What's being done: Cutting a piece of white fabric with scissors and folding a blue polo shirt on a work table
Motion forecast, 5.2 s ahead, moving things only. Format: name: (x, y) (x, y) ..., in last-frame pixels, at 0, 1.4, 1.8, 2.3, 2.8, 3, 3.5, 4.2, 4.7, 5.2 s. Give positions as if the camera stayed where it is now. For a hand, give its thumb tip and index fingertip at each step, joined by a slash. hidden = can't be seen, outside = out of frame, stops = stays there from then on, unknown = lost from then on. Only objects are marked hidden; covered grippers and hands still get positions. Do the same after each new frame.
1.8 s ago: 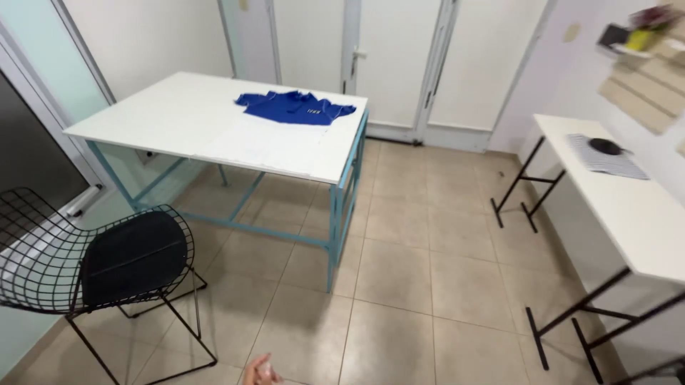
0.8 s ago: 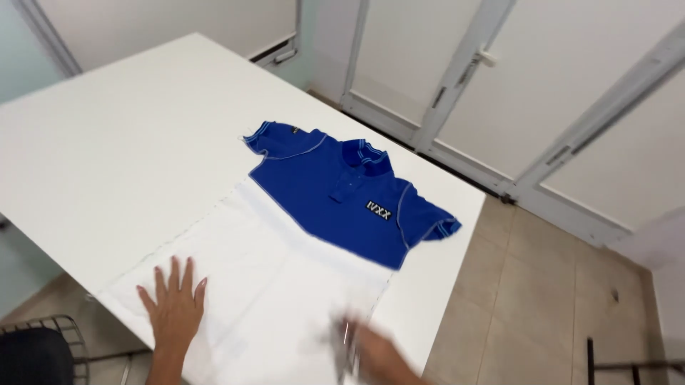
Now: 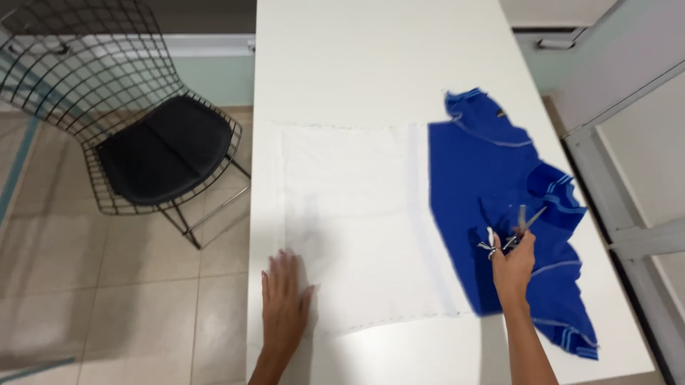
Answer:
metal scissors: (512, 237) outside outside (292, 384) outside outside outside stops
left hand: (311, 288)/(292, 257) (286, 344)/(276, 364) (285, 343)/(277, 366) (285, 346)/(275, 367) (275, 340)/(272, 340) (280, 336)/(277, 339) (277, 339)/(274, 341) (275, 338)/(274, 340) (281, 343)/(276, 337) (284, 342)/(280, 336)
right hand: (495, 238)/(517, 228) outside outside outside outside outside outside outside stops

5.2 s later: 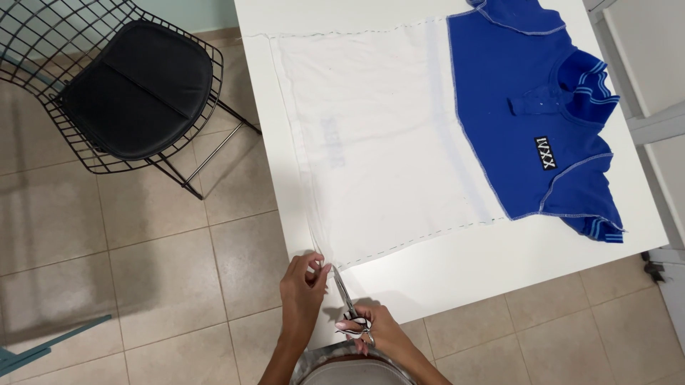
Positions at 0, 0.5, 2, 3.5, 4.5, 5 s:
metal scissors: (351, 309) (356, 311) (340, 290) (332, 262) (327, 234) (327, 228)
left hand: (329, 268)/(325, 263) (326, 268)/(325, 284) (327, 269)/(321, 287) (320, 281)/(325, 290) (330, 276)/(326, 291) (333, 277)/(325, 292)
right hand: (336, 325)/(344, 330) (343, 329)/(347, 333) (323, 306)/(327, 307) (315, 271)/(323, 281) (308, 241)/(318, 254) (308, 236)/(313, 245)

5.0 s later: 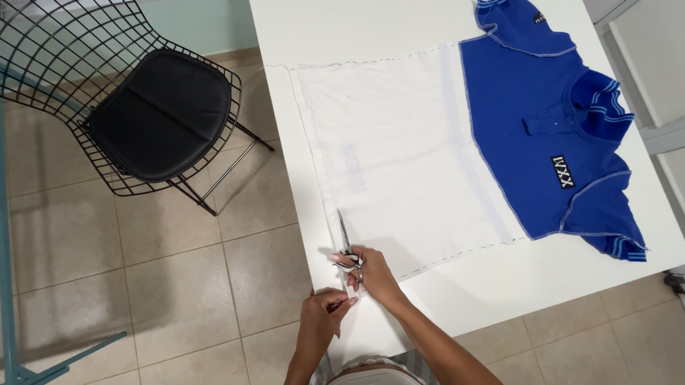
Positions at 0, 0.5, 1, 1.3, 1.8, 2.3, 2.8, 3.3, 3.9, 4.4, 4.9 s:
metal scissors: (349, 250) (348, 247) (350, 249) (349, 242) (347, 234) (344, 219) (343, 213) (343, 207) (339, 195) (336, 183) (332, 175)
white fabric strip: (346, 281) (346, 278) (335, 239) (333, 235) (332, 230) (333, 233) (333, 231) (334, 228) (335, 219) stops
left hand: (355, 299)/(348, 314) (349, 297)/(348, 302) (333, 206)/(326, 217) (335, 213)/(323, 231) (337, 215)/(328, 233) (335, 223)/(339, 225) (333, 224)/(337, 228) (333, 227)/(334, 232) (336, 227)/(337, 231) (339, 223)/(330, 238) (339, 226)/(328, 239)
right hand: (332, 258)/(336, 268) (344, 258)/(338, 261) (334, 257)/(338, 262) (332, 254)/(338, 259) (330, 242)/(333, 246) (325, 225)/(339, 237) (330, 223)/(338, 230) (327, 212)/(340, 225) (320, 202)/(336, 214) (318, 190)/(333, 203) (315, 179)/(328, 194)

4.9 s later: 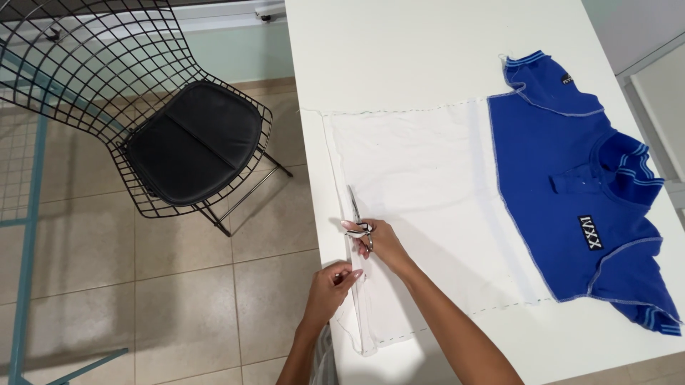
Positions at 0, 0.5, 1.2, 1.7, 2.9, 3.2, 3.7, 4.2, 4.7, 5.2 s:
metal scissors: (359, 221) (357, 213) (354, 203) (351, 195) (346, 171) (344, 161) (341, 150) (340, 143) (338, 139) (365, 181)
white fabric strip: (355, 260) (355, 258) (354, 257) (354, 256) (354, 249) (353, 246) (352, 239) (353, 238) (353, 237) (304, 255)
left hand: (360, 271)/(348, 284) (361, 273)/(348, 287) (361, 275)/(348, 287) (362, 277)/(349, 289) (362, 279)/(349, 289) (363, 279)/(348, 290) (362, 280)/(346, 290) (363, 284)/(347, 293) (365, 286)/(339, 294) (306, 262)/(304, 258)
right hand: (341, 225)/(353, 240) (340, 218)/(355, 231) (337, 208)/(352, 222) (334, 199)/(346, 214) (329, 174)/(341, 189) (328, 163)/(338, 180) (323, 150)/(339, 170) (322, 143)/(336, 162) (321, 138)/(335, 155) (355, 191)/(354, 192)

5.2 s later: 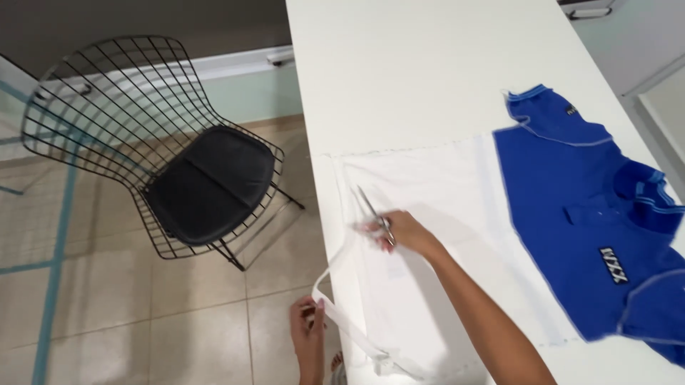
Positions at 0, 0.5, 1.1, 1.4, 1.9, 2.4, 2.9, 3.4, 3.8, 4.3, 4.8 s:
metal scissors: (378, 219) outside outside outside outside outside outside outside outside outside outside
white fabric strip: (320, 295) (351, 307) stops
left hand: (322, 304)/(319, 299) outside outside outside outside outside outside outside outside outside outside
right hand: (368, 229)/(367, 230) outside outside outside outside outside outside outside outside outside outside

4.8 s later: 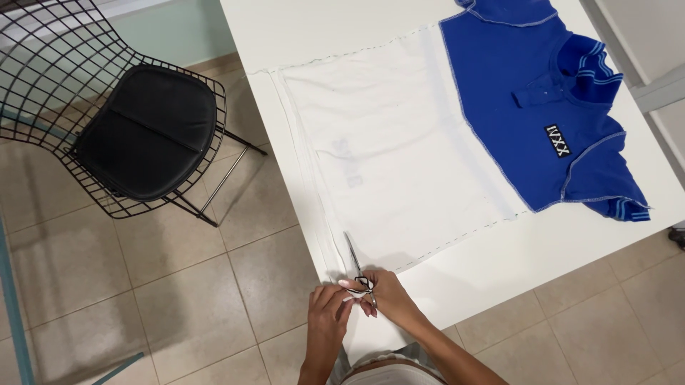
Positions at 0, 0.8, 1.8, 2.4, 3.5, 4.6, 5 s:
metal scissors: (361, 275) (355, 260) (352, 250) (349, 240) (342, 219) (334, 201) (333, 198)
right hand: (341, 283)/(360, 300) (335, 274)/(356, 284) (352, 268)/(355, 272) (349, 257)/(346, 261) (352, 239)/(339, 239) (341, 220)/(331, 223) (333, 211)/(330, 217)

